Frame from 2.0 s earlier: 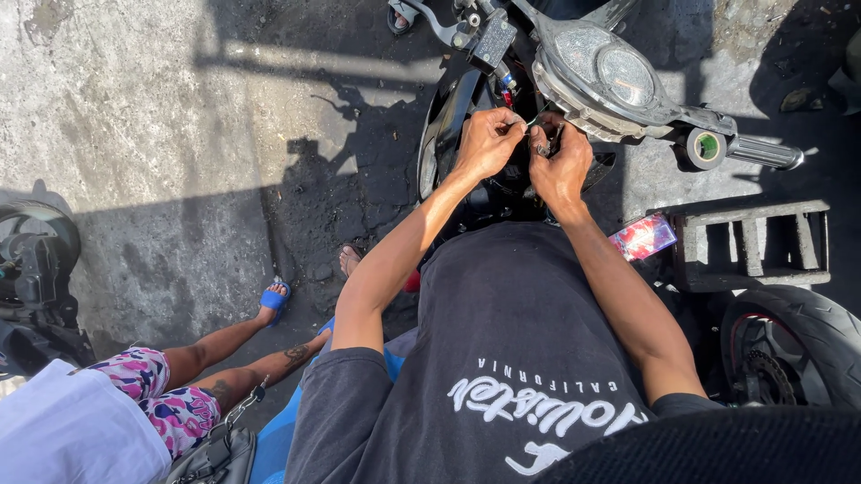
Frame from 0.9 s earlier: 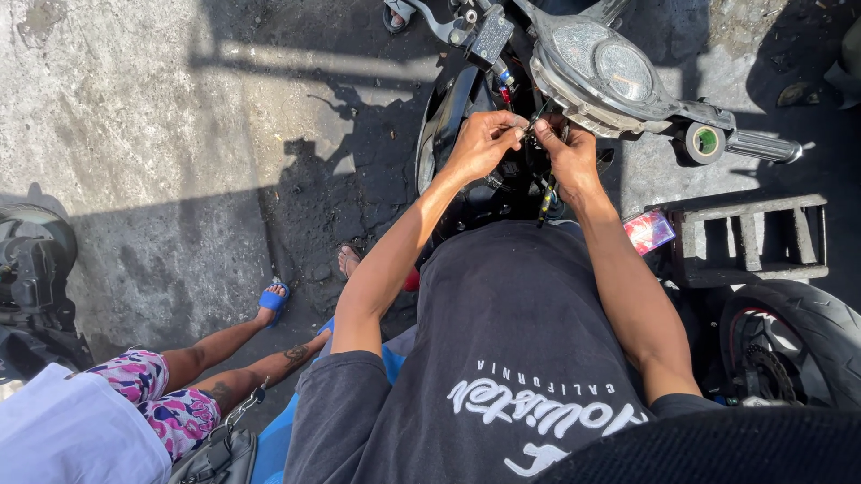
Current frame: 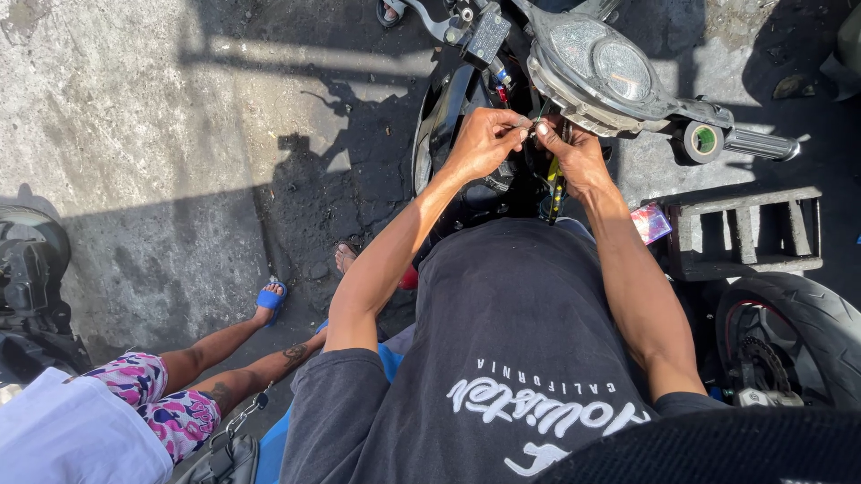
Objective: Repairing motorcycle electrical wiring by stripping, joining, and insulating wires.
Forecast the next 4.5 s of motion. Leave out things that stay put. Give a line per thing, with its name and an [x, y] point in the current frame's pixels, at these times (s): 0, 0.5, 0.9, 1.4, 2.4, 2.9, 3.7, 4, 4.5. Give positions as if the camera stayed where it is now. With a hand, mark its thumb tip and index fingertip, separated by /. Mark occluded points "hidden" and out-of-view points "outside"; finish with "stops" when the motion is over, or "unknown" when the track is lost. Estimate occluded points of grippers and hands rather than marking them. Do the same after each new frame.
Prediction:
yellow-handled wire stripper: [556, 180] [552, 177] [546, 185] [609, 202] [566, 254] [566, 254] hidden hidden hidden
black-handled pliers: hidden hidden hidden hidden [580, 267] [586, 271] [542, 191] [533, 180] [536, 178]
thin yellow and green spliced wire: [533, 126] [532, 126] [527, 133] [515, 120] hidden hidden [506, 130] stops
left hand: [524, 133]/[532, 126] [526, 131]/[534, 123] [526, 137]/[532, 128] [510, 126]/[513, 123] unknown
right hand: [535, 122]/[538, 124] [536, 124]/[538, 125] [529, 128]/[532, 130] [562, 169]/[583, 154] [575, 261]/[583, 269] [576, 278]/[580, 282] [540, 217]/[524, 198] [539, 210]/[525, 197] [541, 207]/[528, 197]

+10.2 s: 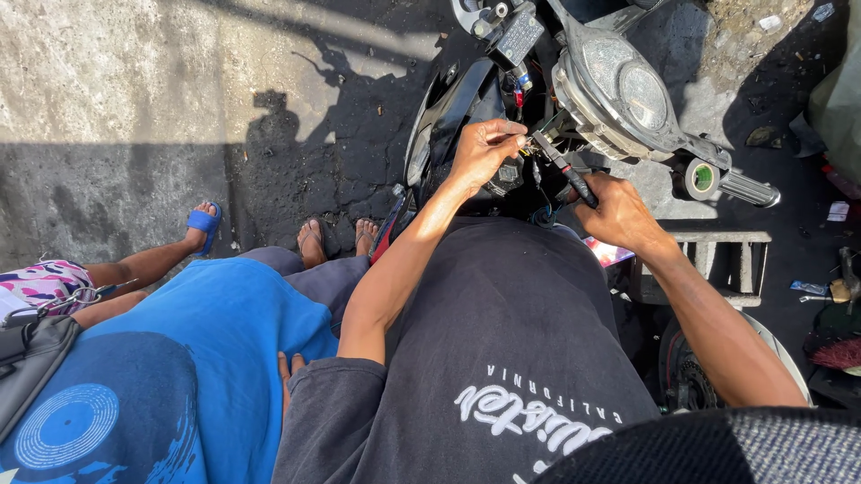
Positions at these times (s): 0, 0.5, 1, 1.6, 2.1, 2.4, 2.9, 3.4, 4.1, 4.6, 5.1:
black-handled pliers: [565, 169] [561, 184] [558, 174] [560, 175] [562, 174] [582, 194] [619, 219] [596, 187] [571, 170] [604, 169] [585, 162]
right hand: [583, 209]/[577, 197] [575, 224]/[557, 212] [566, 214]/[557, 209] [570, 217]/[562, 213] [569, 213]/[570, 212] [590, 239]/[587, 217] [606, 250]/[613, 233] [593, 225]/[599, 203] [576, 198]/[581, 177] [588, 179]/[593, 164] [575, 169]/[578, 158]

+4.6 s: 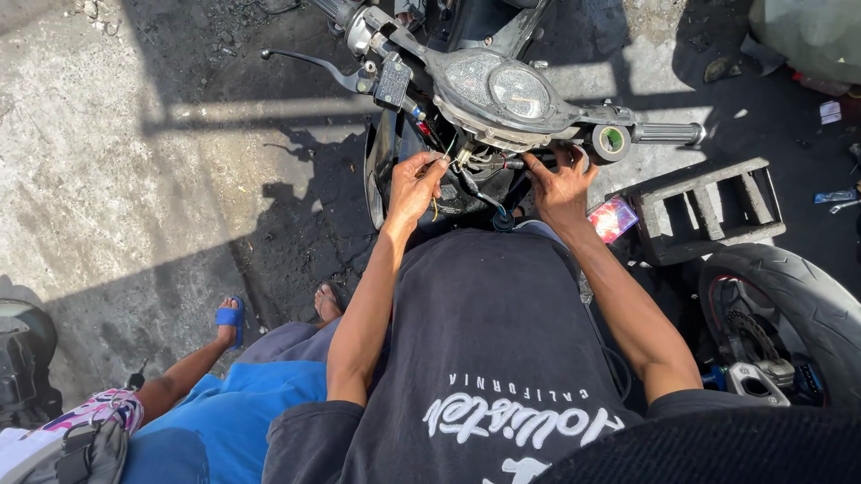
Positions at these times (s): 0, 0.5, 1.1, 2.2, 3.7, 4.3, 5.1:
black-handled pliers: [535, 161] [510, 162] [525, 168] stops
black electrical tape roll with green core: [611, 141] [611, 141] [611, 141] [476, 201] [473, 186] [428, 144] [430, 144]
right hand: [530, 174]/[528, 159] [510, 170]/[508, 160] [543, 193]/[544, 172] [471, 217]/[480, 207] [456, 163]/[459, 172] [454, 150]/[443, 143] [456, 133]/[444, 141]

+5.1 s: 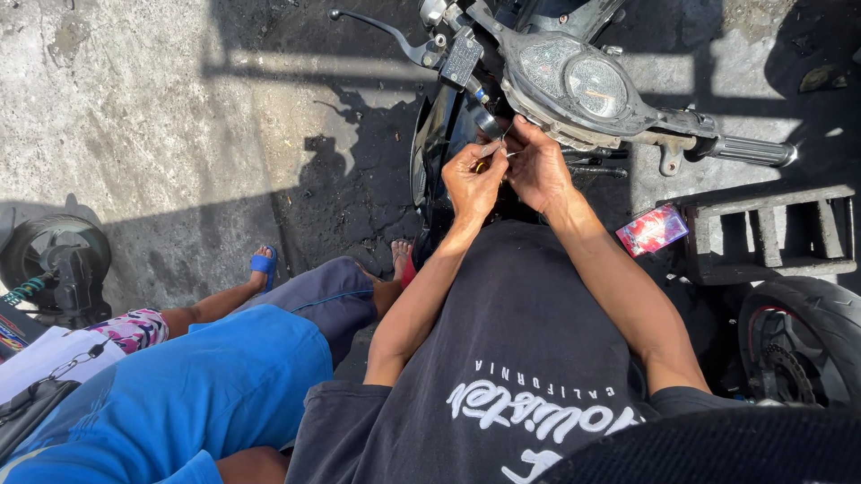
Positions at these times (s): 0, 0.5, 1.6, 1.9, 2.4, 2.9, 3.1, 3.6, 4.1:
black electrical tape roll with green core: [487, 122] [522, 153] [518, 158] [491, 123] [496, 129] [495, 132] [494, 124] [530, 161] [513, 157]
right hand: [517, 115]/[503, 121] [525, 126]/[507, 126] [509, 142]/[510, 132] [511, 142]/[509, 135] [505, 153]/[511, 139] [506, 152]/[515, 137] [524, 137]/[516, 135] [509, 145]/[512, 148] [513, 129]/[506, 127]

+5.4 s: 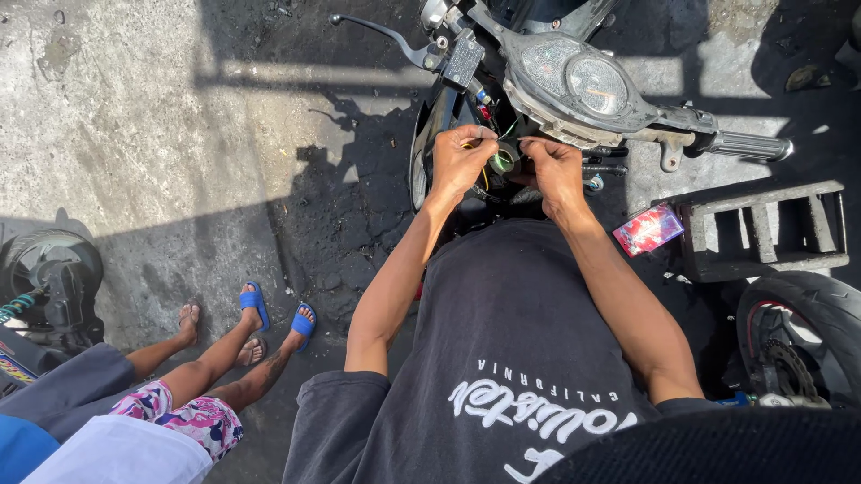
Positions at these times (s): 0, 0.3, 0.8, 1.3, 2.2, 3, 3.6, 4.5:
black electrical tape roll with green core: [503, 160] [513, 147] [495, 129] [531, 159] [481, 232] [662, 152] stops
thin yellow and green spliced wire: [496, 140] [500, 144] [514, 162] [514, 147] [513, 139] [512, 145] [503, 142] [512, 136]
left hand: [493, 145]/[495, 136] [496, 145]/[498, 136] [509, 152]/[506, 146] [511, 149]/[516, 137] [512, 143]/[506, 140] [517, 140]/[513, 146] [500, 142]/[505, 139] [512, 126]/[507, 122]
right hand: [516, 142]/[516, 139] [508, 143]/[512, 134] [528, 134]/[514, 132] [524, 154]/[525, 138] [475, 261]/[471, 253] [640, 148]/[681, 130] [512, 146]/[511, 147] [520, 128]/[522, 138]

